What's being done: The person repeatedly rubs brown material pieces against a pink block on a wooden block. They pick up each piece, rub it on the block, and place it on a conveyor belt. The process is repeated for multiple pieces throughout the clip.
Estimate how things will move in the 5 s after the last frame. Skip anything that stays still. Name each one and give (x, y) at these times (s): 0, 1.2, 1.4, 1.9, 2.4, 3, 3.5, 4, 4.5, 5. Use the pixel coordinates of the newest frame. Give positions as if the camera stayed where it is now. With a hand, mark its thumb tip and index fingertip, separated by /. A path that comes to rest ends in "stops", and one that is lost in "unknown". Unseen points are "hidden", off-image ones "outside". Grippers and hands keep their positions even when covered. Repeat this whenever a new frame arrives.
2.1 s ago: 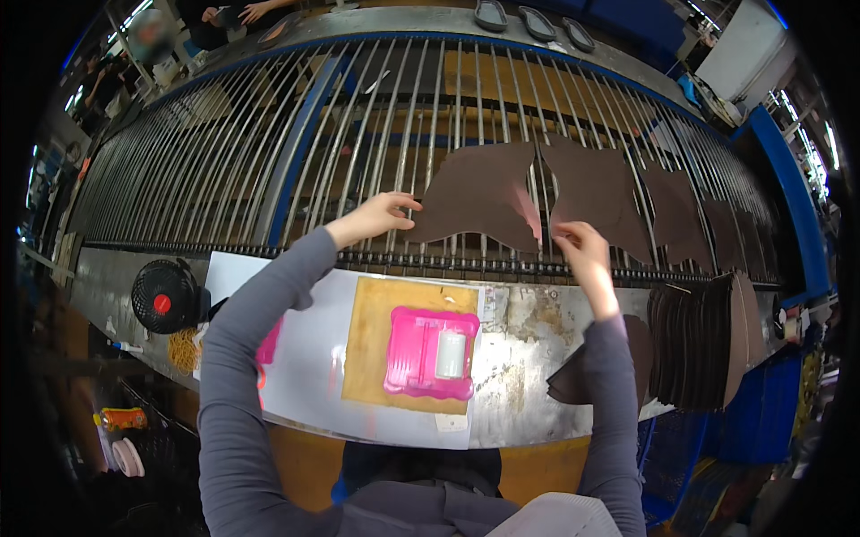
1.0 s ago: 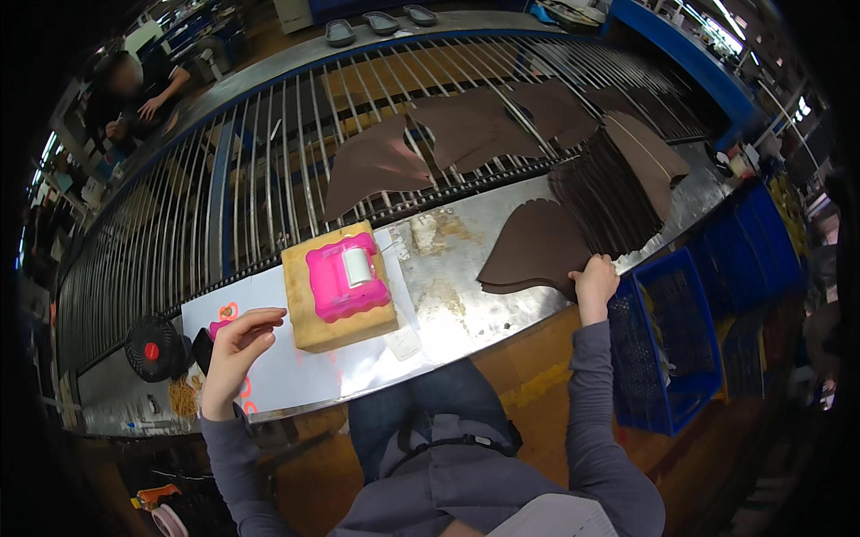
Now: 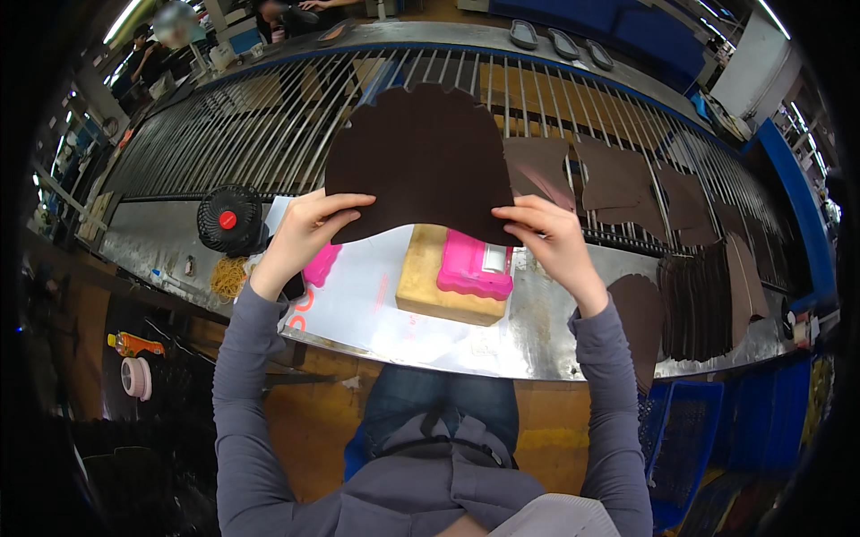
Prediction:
brown scalloped material piece: (419, 161) (530, 228) (569, 244) (670, 232) (565, 117) (538, 144) (556, 150) stops
brown scalloped material piece: (634, 315) (634, 315) (634, 315) (634, 315) (634, 315) (634, 315) (634, 315) (639, 310) (657, 202) (398, 161)
left hand: (352, 218)/(368, 196) (443, 240)/(471, 231) (473, 244)/(506, 239) (571, 223)/(605, 223) (555, 72)/(580, 58) (313, 220)/(321, 186) (318, 257)/(323, 233) (349, 278)/(361, 257) (439, 274)/(457, 258) (345, 231)/(359, 215)
right hand: (511, 228)/(500, 212) (558, 275)/(557, 266) (581, 291)/(582, 283) (691, 291)/(719, 266) (594, 124)/(596, 105) (554, 160)/(557, 154) (626, 265)/(633, 248) (639, 348)/(657, 346) (678, 282)/(678, 250) (493, 233)/(461, 192)

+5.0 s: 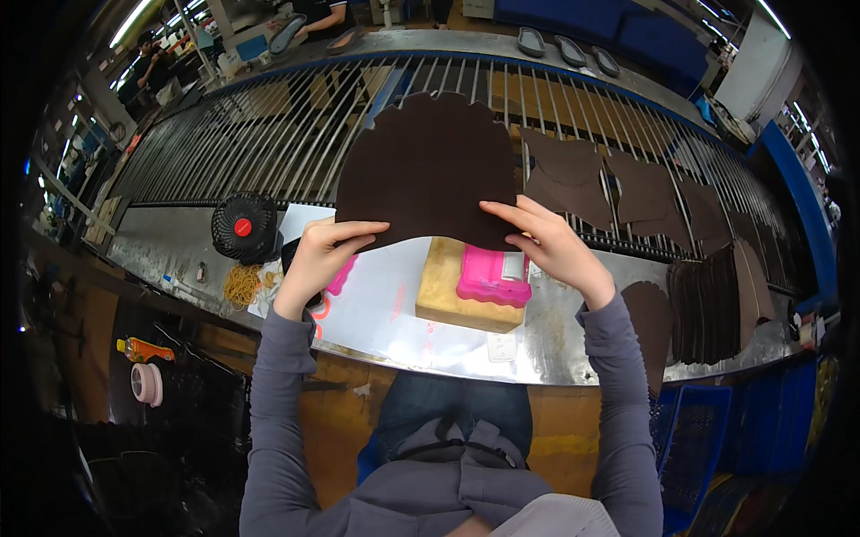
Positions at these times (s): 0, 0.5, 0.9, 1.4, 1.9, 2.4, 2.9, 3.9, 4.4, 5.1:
brown scalloped material piece: (427, 172) (431, 181) (480, 188) (594, 248) (689, 269) (610, 138) (555, 152) (572, 162) stops
left hand: (368, 239)/(382, 224) (373, 238)/(387, 223) (408, 238)/(427, 226) (491, 261)/(517, 255) (569, 246)/(603, 253) (427, 139)/(437, 127) (329, 264)/(332, 255) (402, 265)/(408, 254) (366, 274)/(372, 263) (367, 283)/(373, 270)
right hand: (514, 242)/(484, 203) (514, 250)/(488, 214) (545, 257)/(525, 223) (587, 295)/(587, 273) (676, 307)/(687, 284) (628, 184)/(631, 177) (568, 192)/(568, 189) (640, 363)/(658, 359) (642, 364)/(664, 358) (653, 362)/(674, 348)

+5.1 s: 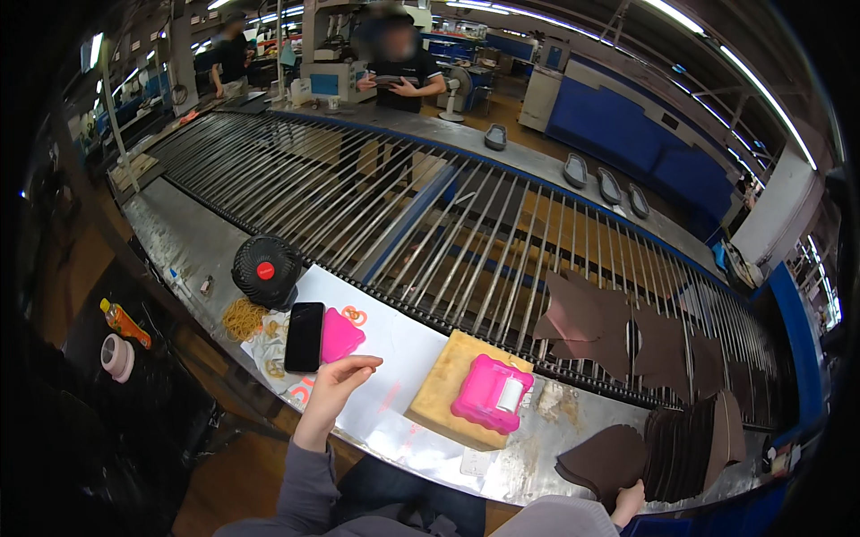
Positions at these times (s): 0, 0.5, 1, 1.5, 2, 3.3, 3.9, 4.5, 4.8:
brown scalloped material piece: (606, 459) (690, 429) (501, 532) (519, 401) (513, 349) (585, 403) (635, 402) (580, 248) (542, 255)
left hand: (371, 372)/(379, 362) (420, 404)/(432, 400) (419, 417)/(447, 387) (422, 352)/(439, 343) (394, 331)/(412, 320) (486, 376)/(510, 377) (556, 406)/(581, 400) (533, 264)/(545, 238) (501, 262)/(503, 245)
right hand: (616, 496)/(640, 484) (676, 487)/(698, 467) (578, 403)/(588, 370) (549, 386)/(543, 366) (514, 379)/(506, 355) (558, 426)/(562, 413) (639, 447)/(639, 435) (675, 351)/(672, 327) (630, 465)/(634, 452)

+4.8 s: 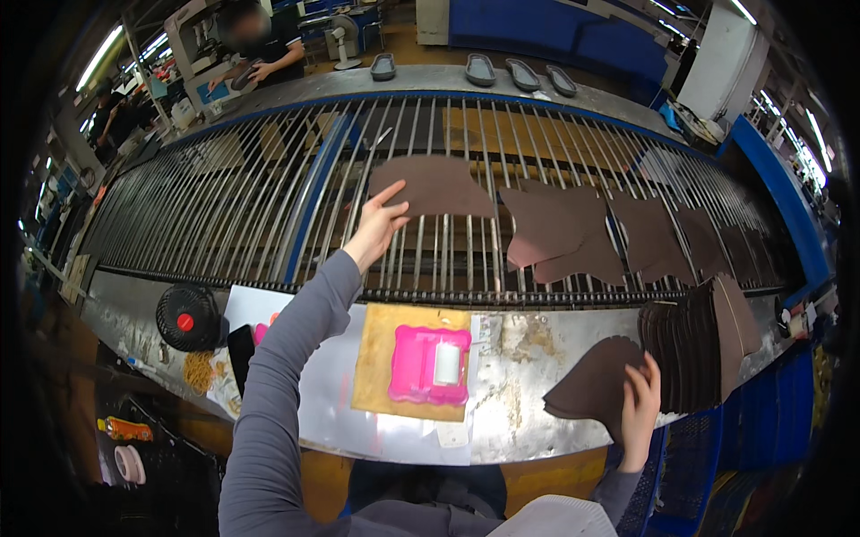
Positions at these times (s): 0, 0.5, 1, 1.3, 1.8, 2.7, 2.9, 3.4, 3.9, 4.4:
brown scalloped material piece: (430, 187) (461, 187) (454, 226) (453, 228) (439, 269) stops
brown scalloped material piece: (594, 384) (594, 384) (594, 384) (599, 382) (601, 378) (400, 299) (361, 271) (338, 292) (354, 301) (489, 336)
left hand: (406, 203)/(405, 182) (433, 204)/(432, 185) (428, 240)/(428, 224) (416, 247)/(405, 232) (331, 335)/(339, 314) (350, 382)/(365, 350) (314, 357)/(324, 331) (287, 353)/(297, 336) (303, 352)/(316, 337) (388, 350)/(417, 338)
right hand: (629, 386)/(629, 371) (626, 418)/(627, 405) (623, 418)/(637, 402) (614, 414)/(642, 405) (621, 403)/(644, 397) (551, 363)/(553, 294) (478, 339)/(443, 308) (434, 341)/(404, 324) (449, 343)/(422, 327) (522, 362)/(511, 348)

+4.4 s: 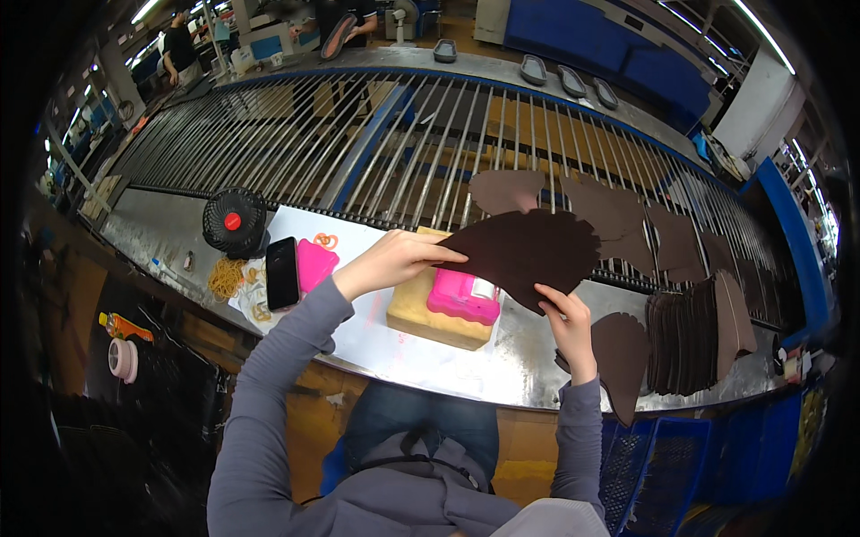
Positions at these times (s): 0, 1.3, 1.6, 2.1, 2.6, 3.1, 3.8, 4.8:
brown scalloped material piece: (528, 252) (506, 199) (523, 208) stops
brown scalloped material piece: (619, 356) (619, 356) (619, 356) (603, 356) (622, 341) (459, 164) (408, 193) (579, 270)
left hand: (432, 264)/(462, 256) (465, 218)/(472, 216) (441, 212)/(448, 209) (374, 268)/(386, 261) (384, 280)/(402, 272) (387, 220)/(406, 204) (343, 249)/(366, 228) (487, 274)/(525, 275)
right hand: (545, 303)/(539, 285) (538, 235)/(539, 226) (582, 250)/(583, 239) (619, 390)/(639, 388) (653, 367)/(661, 352) (545, 241)/(531, 208) (478, 259)/(462, 229) (586, 326)/(586, 309)

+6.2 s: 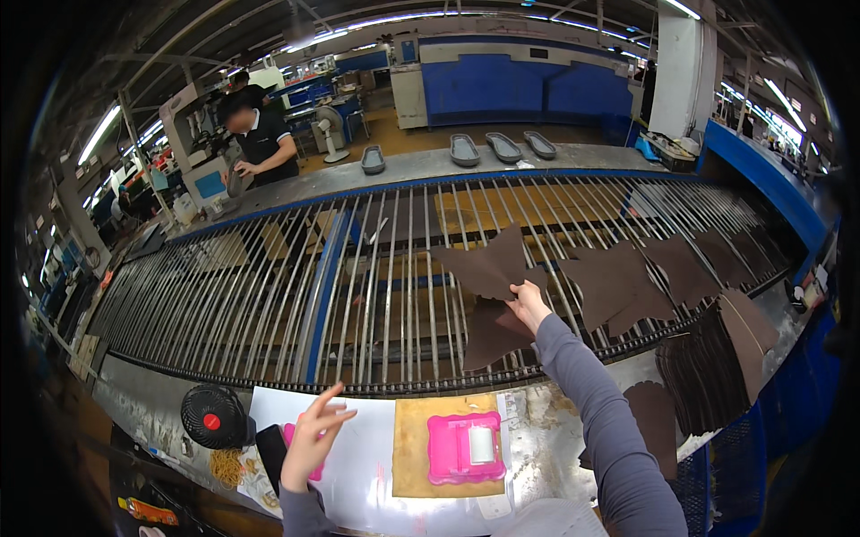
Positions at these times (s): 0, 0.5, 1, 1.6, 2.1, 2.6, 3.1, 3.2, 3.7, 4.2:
brown scalloped material piece: (489, 266) (509, 299) stops
brown scalloped material piece: (649, 420) (649, 420) (631, 417) (630, 416) (633, 416) (637, 417) (629, 354) (511, 383) (367, 432) (364, 410)
left hand: (337, 426)/(353, 413) (325, 460)/(328, 445) (389, 474)/(396, 455) (398, 514)/(406, 499) (394, 512)/(400, 497) (387, 511)/(394, 497) (411, 489)/(426, 480) (407, 465)/(420, 449) (323, 454)/(338, 433) (320, 455)/(338, 435)
right hand: (506, 286)/(505, 274) (543, 301)/(541, 299) (655, 438)/(677, 414) (657, 436)/(677, 425) (662, 435)/(681, 427) (666, 435)/(682, 415) (712, 377)/(715, 338) (661, 369)/(662, 318) (476, 419)/(443, 415) (474, 418)/(441, 416)

